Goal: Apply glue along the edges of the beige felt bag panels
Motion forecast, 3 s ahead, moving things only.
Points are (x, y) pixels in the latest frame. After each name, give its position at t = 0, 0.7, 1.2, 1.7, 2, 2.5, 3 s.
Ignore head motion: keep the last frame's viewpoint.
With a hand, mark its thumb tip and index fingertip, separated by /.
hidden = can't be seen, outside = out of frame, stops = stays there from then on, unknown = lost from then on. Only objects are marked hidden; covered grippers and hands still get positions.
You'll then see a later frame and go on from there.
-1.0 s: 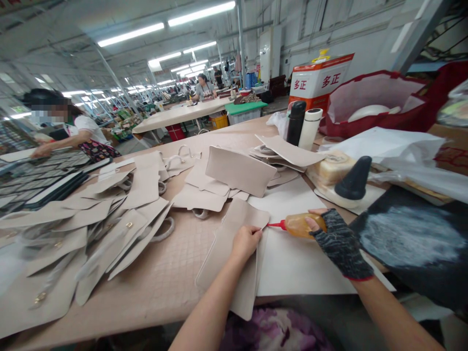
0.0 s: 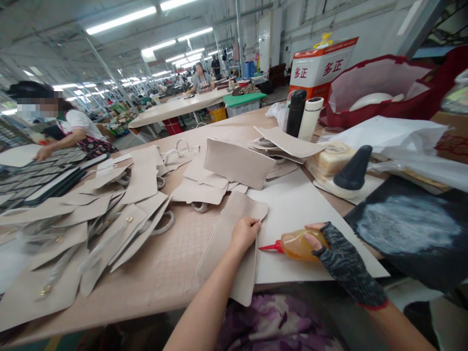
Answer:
amber glue bottle with red nozzle: (301, 246) (300, 276) (331, 231) (315, 233) (308, 239) stops
beige felt bag panel: (233, 245) (233, 244) (235, 243) (239, 246) (243, 247) (246, 234) (244, 232)
left hand: (259, 224)/(261, 222) (259, 224)/(261, 222) (259, 241)/(265, 238) (235, 233)/(231, 215) (231, 229)/(232, 220) (242, 230)/(247, 227) (252, 241)/(247, 219)
right hand: (309, 235)/(309, 229) (306, 261)/(304, 256) (328, 234)/(316, 226) (322, 230)/(304, 220) (319, 235)/(297, 227) stops

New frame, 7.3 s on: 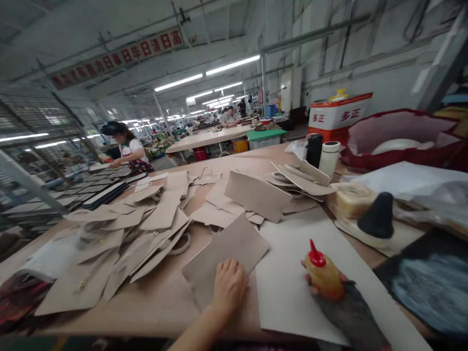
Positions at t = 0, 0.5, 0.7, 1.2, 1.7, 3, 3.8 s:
amber glue bottle with red nozzle: hidden (315, 277) (327, 289) (329, 263) hidden (301, 250) (302, 279)
beige felt bag panel: (225, 259) (223, 258) (222, 263) (226, 268) (239, 274) stops
left hand: (242, 275)/(243, 268) (238, 273)/(239, 273) (239, 272)/(244, 274) (244, 260)/(248, 248) (261, 259)/(265, 263) (265, 260)/(269, 260) (265, 261)/(269, 261)

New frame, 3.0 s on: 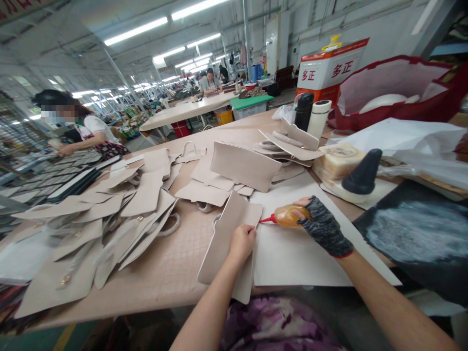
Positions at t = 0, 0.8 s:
amber glue bottle with red nozzle: (291, 216) (292, 245)
right hand: (296, 211)/(295, 205) (300, 236)/(298, 231)

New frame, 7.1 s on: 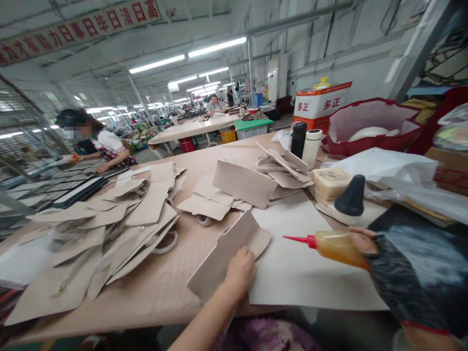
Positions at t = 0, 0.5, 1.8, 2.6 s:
amber glue bottle with red nozzle: (339, 248) (301, 244) (294, 243) (295, 279)
left hand: (250, 262)/(254, 262) (254, 246)/(259, 249) (258, 246)/(261, 244) (258, 246)/(261, 244)
right hand: (364, 237)/(359, 238) (308, 237)/(310, 230) (301, 237)/(301, 231) (302, 270)/(301, 264)

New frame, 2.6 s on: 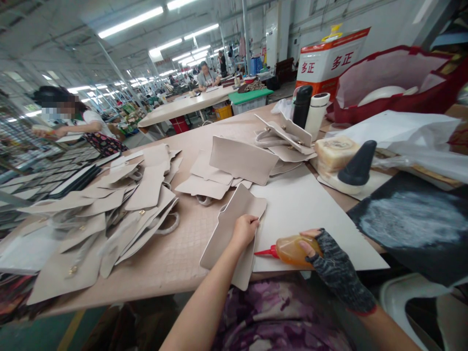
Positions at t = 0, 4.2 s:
left hand: (258, 222)/(261, 220) (109, 230)/(122, 215)

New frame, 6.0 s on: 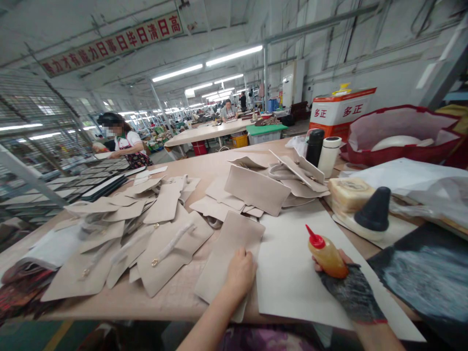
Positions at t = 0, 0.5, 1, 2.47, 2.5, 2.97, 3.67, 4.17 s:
amber glue bottle with red nozzle: hidden (324, 255) (332, 249) (310, 242) (310, 243) (311, 258) (311, 282) (309, 299)
beige felt bag panel: (230, 263) (245, 267) (243, 264) stops
left hand: (251, 264)/(251, 261) (263, 260)/(267, 246) (268, 249)/(271, 248) stops

